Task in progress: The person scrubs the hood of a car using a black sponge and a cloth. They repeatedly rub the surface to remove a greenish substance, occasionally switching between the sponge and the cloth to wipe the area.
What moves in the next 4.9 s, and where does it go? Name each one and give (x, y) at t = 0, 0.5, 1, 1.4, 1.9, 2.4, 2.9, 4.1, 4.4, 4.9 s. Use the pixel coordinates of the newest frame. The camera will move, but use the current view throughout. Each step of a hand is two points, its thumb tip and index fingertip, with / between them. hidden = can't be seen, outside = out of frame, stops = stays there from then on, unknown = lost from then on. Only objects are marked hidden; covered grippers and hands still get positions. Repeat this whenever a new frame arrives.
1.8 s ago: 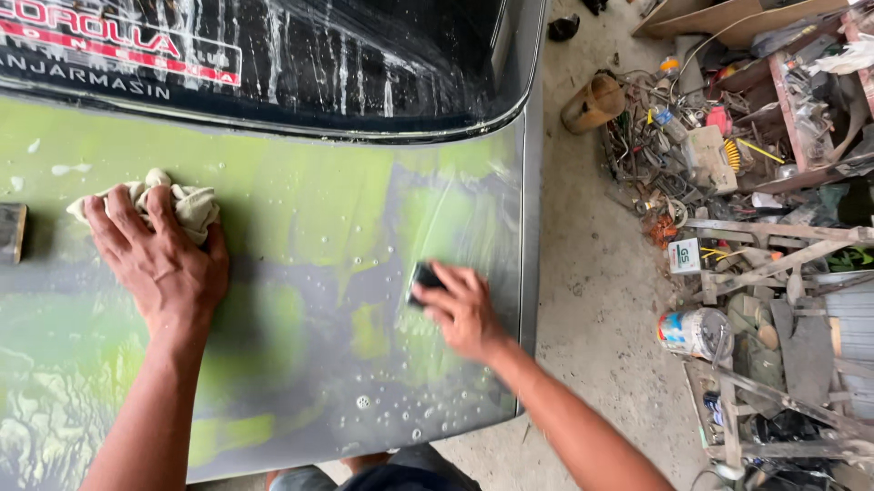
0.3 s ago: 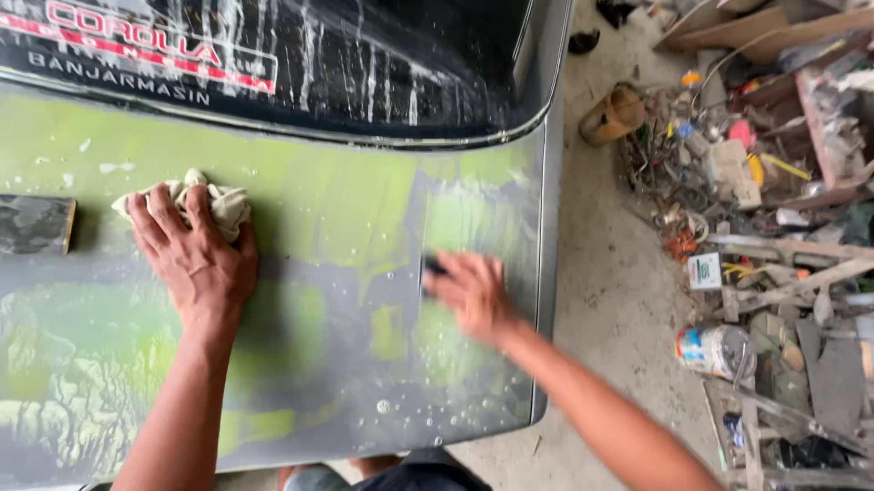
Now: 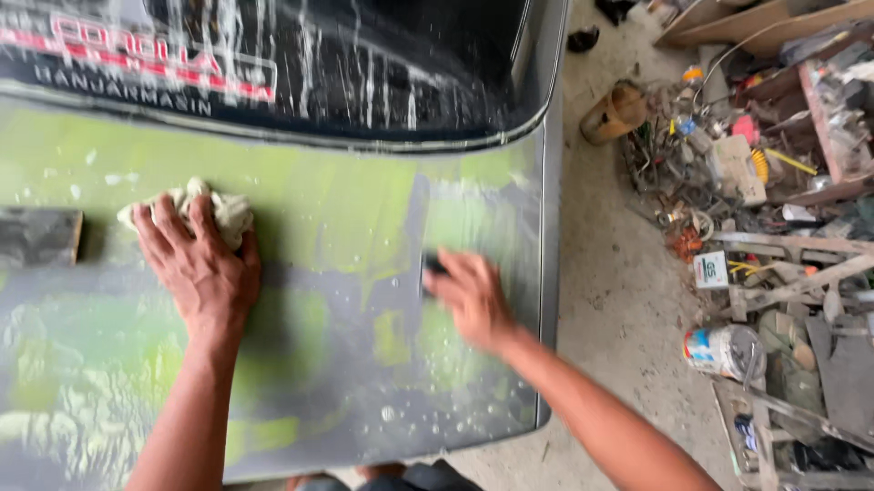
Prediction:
small black sanding sponge: (433, 270) (437, 262) (453, 206) (454, 200) (463, 251) (478, 241) (467, 209) (472, 244) (471, 221) (481, 233)
right hand: (442, 273)/(429, 256) (446, 278)/(431, 267) (456, 227)/(444, 211) (460, 229)/(449, 211) (469, 258)/(458, 246) (484, 261)/(472, 247) (478, 233)/(465, 218) (478, 256)/(464, 244) (483, 239)/(469, 225) (489, 247)/(477, 234)

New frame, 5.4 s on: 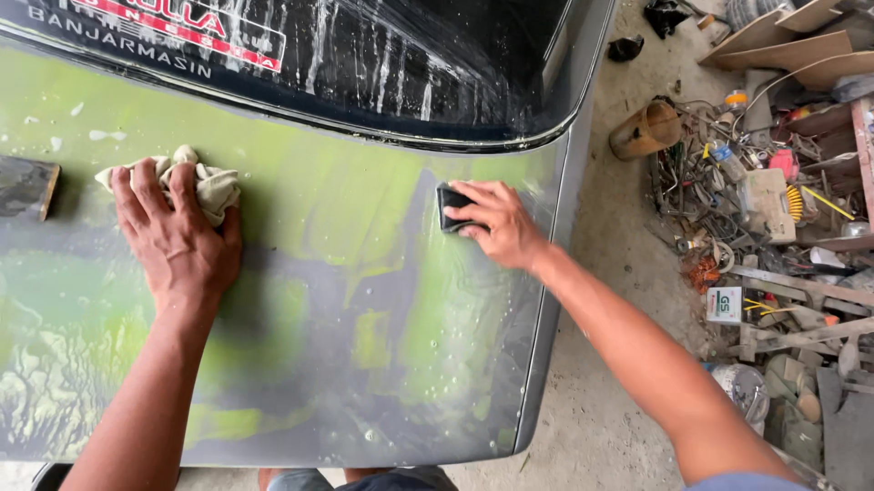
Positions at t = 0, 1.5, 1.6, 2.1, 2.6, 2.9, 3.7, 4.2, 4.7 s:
small black sanding sponge: (453, 207) (436, 215) (437, 242) (435, 297) (439, 209) (447, 256) (555, 362) (530, 347) (530, 345)
crumpled off-white cloth: (190, 184) (193, 189) (187, 183) (194, 190) (194, 188) (195, 191) (418, 183) (311, 203) (308, 213)
left hand: (231, 205)/(188, 169) (230, 205)/(188, 170) (229, 206)/(186, 170) (229, 208)/(186, 168) (230, 207)/(189, 169) (239, 210)/(190, 168) (439, 217)/(440, 195) (348, 220)/(316, 189) (547, 281)/(534, 226)
right hand: (466, 236)/(450, 221) (442, 240)/(428, 226) (449, 267)/(432, 252) (445, 302)/(426, 289) (447, 238)/(431, 225) (458, 271)/(442, 257) (548, 389)/(558, 365) (515, 361)/(532, 341) (515, 359)/(534, 339)

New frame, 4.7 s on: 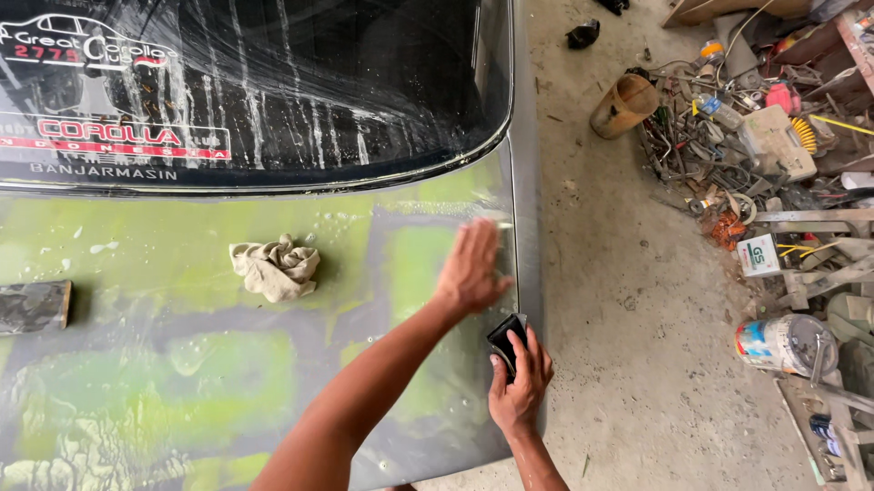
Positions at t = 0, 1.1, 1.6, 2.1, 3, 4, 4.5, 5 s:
small black sanding sponge: (508, 340) (508, 339) (507, 337) (506, 341) (466, 395) (415, 331) (424, 261) (420, 263)
left hand: (513, 276)/(489, 229) (461, 320)/(432, 265) (486, 260)/(467, 207) (456, 362)/(440, 303) (449, 404)/(456, 370) (368, 325)/(364, 297) (243, 193)/(203, 172) (246, 196)/(204, 174)
right hand: (497, 356)/(511, 334) (496, 354)/(511, 333) (496, 353)/(512, 332) (492, 358)/(509, 336) (476, 404)/(483, 364) (400, 345)/(441, 302) (403, 271)/(424, 250) (399, 270)/(414, 252)

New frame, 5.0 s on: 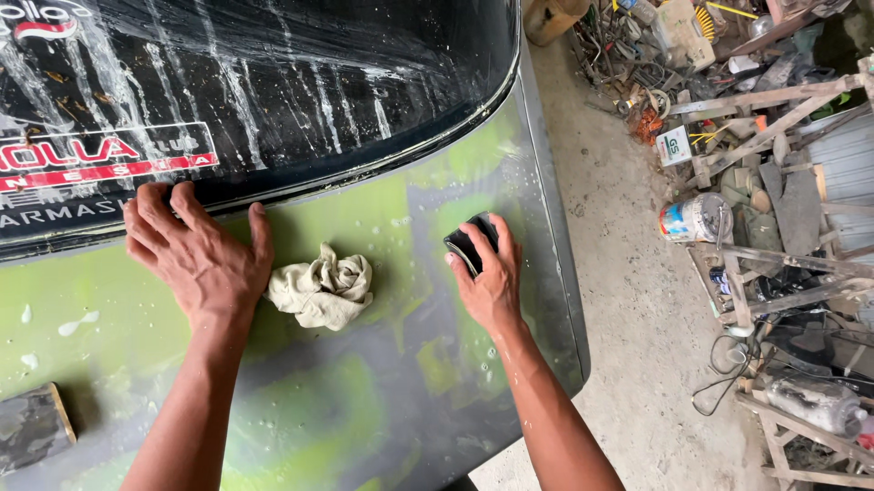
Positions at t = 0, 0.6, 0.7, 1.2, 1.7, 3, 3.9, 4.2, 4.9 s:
small black sanding sponge: (472, 241) (474, 252) (478, 269) (472, 239) (461, 213) (463, 254) (480, 208) (492, 203) (492, 201)
right hand: (452, 254)/(461, 230) (457, 271)/(464, 242) (462, 285)/(467, 260) (459, 254)/(464, 235) (449, 236)/(454, 215) (451, 258)/(456, 239) (469, 228)/(475, 208) (476, 222)/(483, 205) (477, 219)/(484, 202)

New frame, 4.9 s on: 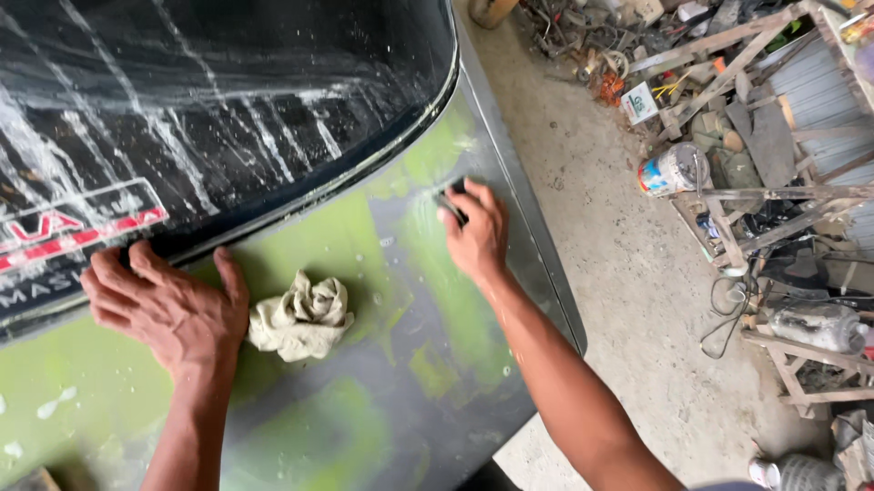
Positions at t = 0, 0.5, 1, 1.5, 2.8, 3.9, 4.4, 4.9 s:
small black sanding sponge: (455, 200) (448, 239) (459, 225) (450, 212) (421, 221) (555, 260) stops
left hand: (220, 259)/(142, 255) (219, 259)/(140, 253) (222, 259)/(144, 257) (221, 257)/(142, 253) (221, 257)/(143, 252) (507, 216)/(456, 182) (521, 245)/(499, 191) (455, 279)/(417, 227)
right hand: (443, 221)/(447, 203) (444, 246)/(444, 224) (450, 240)/(453, 219) (442, 229)/(444, 209) (418, 243)/(418, 221) (544, 273)/(568, 244) (540, 271)/(558, 241) (535, 272)/(553, 243)

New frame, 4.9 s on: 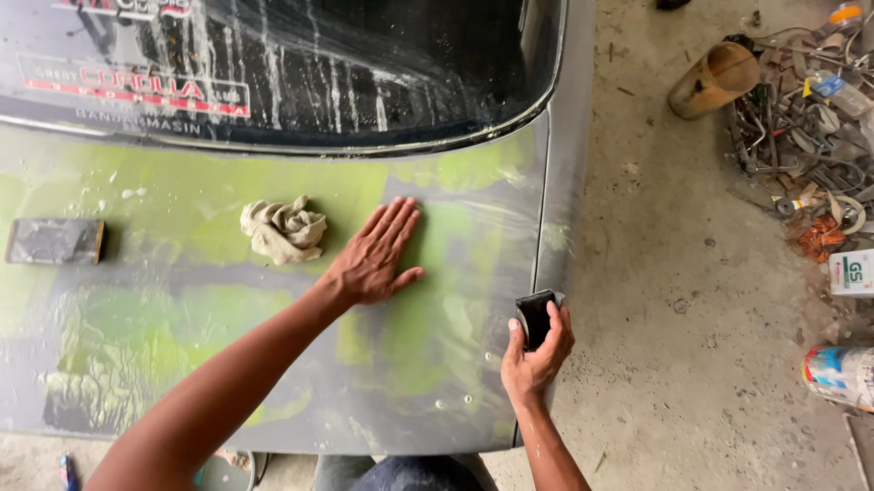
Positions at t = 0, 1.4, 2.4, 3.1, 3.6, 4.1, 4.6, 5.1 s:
small black sanding sponge: (538, 318) (473, 326) (389, 296) (391, 315) (403, 361) (400, 294) (400, 283) (416, 296)
left hand: (427, 274)/(422, 212) (489, 402)/(446, 346) (279, 362)/(217, 356) stops
right hand: (516, 321)/(550, 304) (459, 340)/(471, 314) (397, 323)/(386, 302) (393, 337)/(383, 318) (399, 365)/(390, 348) (405, 317)/(397, 299) (405, 304)/(399, 284) (414, 306)/(405, 287)

